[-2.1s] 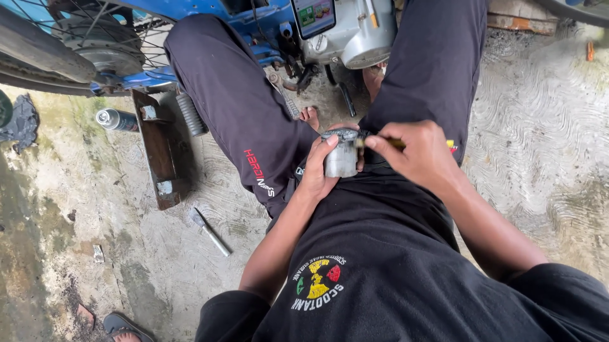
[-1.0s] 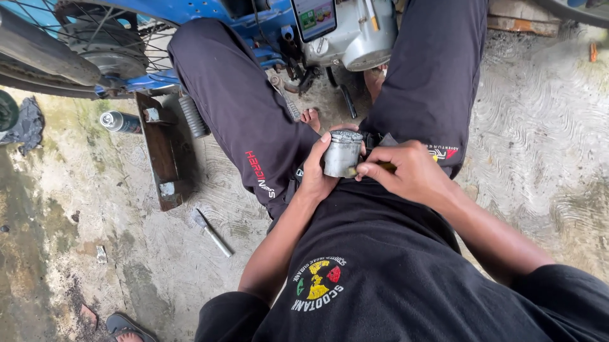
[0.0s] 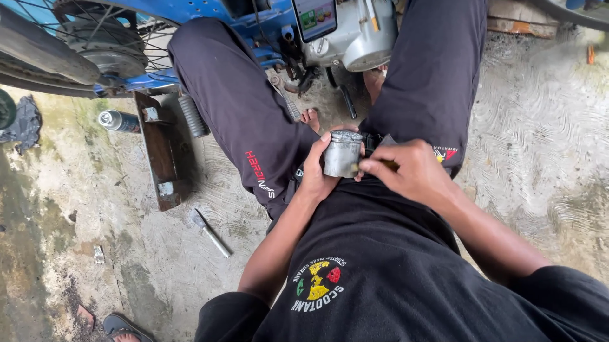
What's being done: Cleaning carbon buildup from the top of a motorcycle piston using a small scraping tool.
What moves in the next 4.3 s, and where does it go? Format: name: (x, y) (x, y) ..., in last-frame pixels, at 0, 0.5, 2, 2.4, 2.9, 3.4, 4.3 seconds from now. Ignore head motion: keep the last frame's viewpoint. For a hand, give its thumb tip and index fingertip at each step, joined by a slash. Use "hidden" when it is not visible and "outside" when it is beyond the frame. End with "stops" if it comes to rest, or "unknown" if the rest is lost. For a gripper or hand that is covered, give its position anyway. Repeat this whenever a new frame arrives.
left hand: (326, 134)/(354, 125) (329, 135)/(355, 126) (333, 136)/(356, 126) (334, 136)/(358, 128) (335, 138)/(357, 127) (337, 140)/(358, 127) (343, 139)/(355, 130)

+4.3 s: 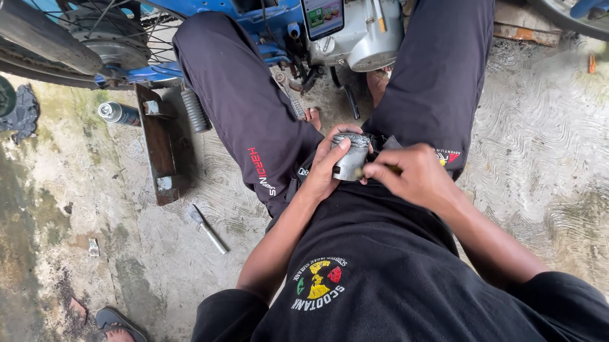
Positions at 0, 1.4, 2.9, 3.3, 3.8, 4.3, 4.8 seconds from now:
small brass scraping brush: (390, 169) (402, 160) (402, 152) (394, 169) stops
right hand: (364, 169)/(376, 177) (379, 156)/(390, 173) (379, 146)/(391, 163) (372, 167)/(382, 179) stops

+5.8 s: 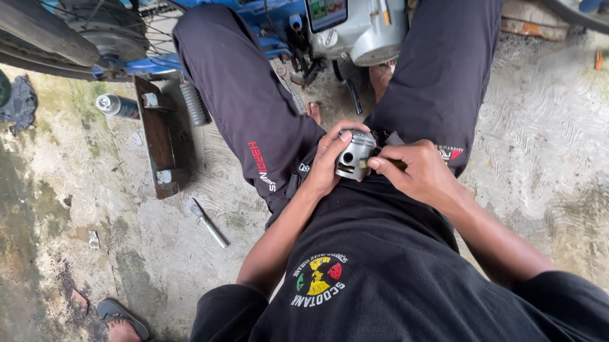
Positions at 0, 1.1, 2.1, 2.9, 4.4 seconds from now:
small brass scraping brush: (395, 163) (398, 160) (398, 162) (405, 152) (396, 167)
right hand: (372, 158)/(382, 175) (373, 159)/(388, 173) (378, 156)/(386, 174) (383, 146)/(390, 166) (375, 162)/(385, 180)

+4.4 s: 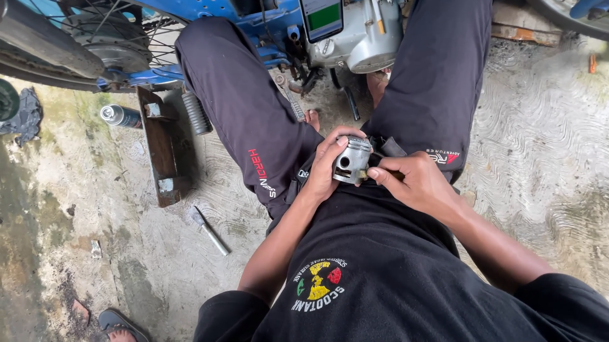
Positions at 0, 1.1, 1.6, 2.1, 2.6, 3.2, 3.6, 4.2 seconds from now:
small brass scraping brush: (394, 174) (400, 163) (400, 161) (400, 162) (401, 157) (396, 165) (400, 159) (394, 172)
right hand: (373, 169)/(384, 187) (377, 160)/(391, 177) (378, 156)/(390, 174) (378, 157)/(388, 174) (380, 150)/(386, 171) (374, 162)/(384, 177) (379, 153)/(386, 172) (377, 164)/(387, 183)

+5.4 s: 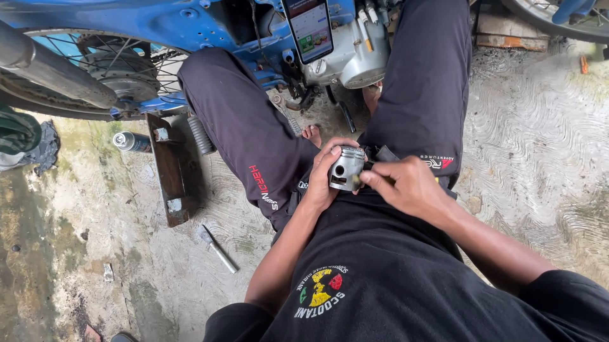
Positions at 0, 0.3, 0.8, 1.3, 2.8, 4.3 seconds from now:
small brass scraping brush: (385, 179) (388, 182) (385, 184) (385, 179) (391, 174) (395, 165)
right hand: (364, 175)/(380, 191) (367, 177)/(380, 195) (362, 178)/(379, 194) (365, 178)/(378, 191) (370, 171)/(389, 185) (375, 160)/(386, 174)

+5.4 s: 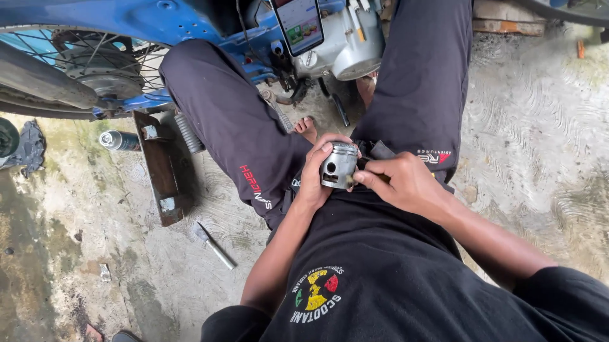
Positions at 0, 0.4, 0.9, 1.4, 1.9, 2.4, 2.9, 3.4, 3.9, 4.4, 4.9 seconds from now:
small brass scraping brush: (380, 177) (389, 159) (387, 163) (385, 162) (385, 159) (387, 158) (386, 161) (380, 176) stops
right hand: (357, 173)/(373, 192) (368, 155)/(382, 171) (364, 160)/(379, 174) (367, 154)/(377, 174) (366, 153)/(377, 170) (368, 150)/(388, 172) (365, 157)/(382, 173) (357, 175)/(377, 189) stops

